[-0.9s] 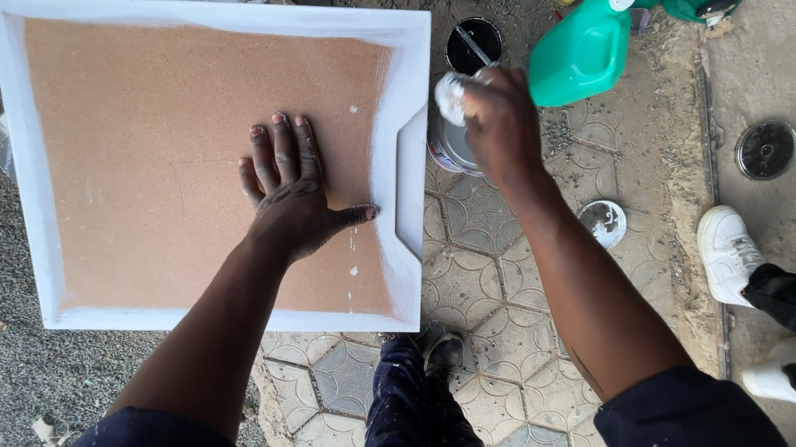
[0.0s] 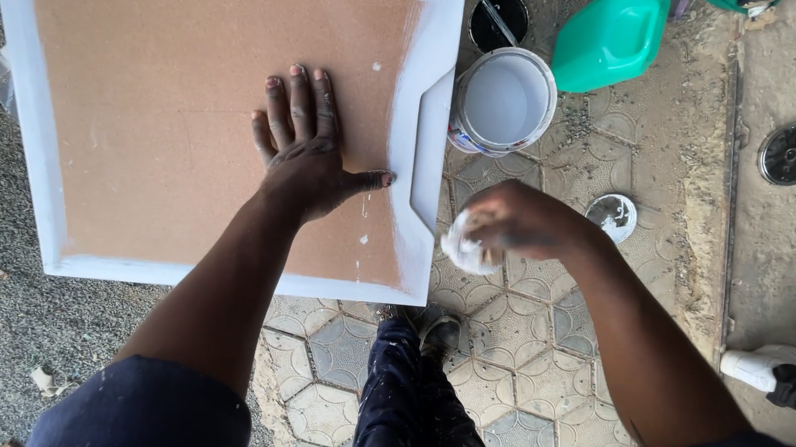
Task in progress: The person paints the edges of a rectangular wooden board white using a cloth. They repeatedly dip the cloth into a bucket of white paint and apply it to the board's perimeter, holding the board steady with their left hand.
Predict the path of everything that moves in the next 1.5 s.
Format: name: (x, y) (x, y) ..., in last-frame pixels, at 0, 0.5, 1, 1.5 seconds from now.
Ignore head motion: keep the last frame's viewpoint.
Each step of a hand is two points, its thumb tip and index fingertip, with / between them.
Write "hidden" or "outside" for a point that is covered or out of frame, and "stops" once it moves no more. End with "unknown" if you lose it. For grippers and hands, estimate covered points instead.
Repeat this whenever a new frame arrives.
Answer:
white paint-soaked cloth: (470, 243) (436, 330) (438, 327) (423, 330)
right hand: (464, 238)/(459, 215) (434, 322)/(439, 294) (440, 305)/(442, 305) (433, 295)/(427, 295)

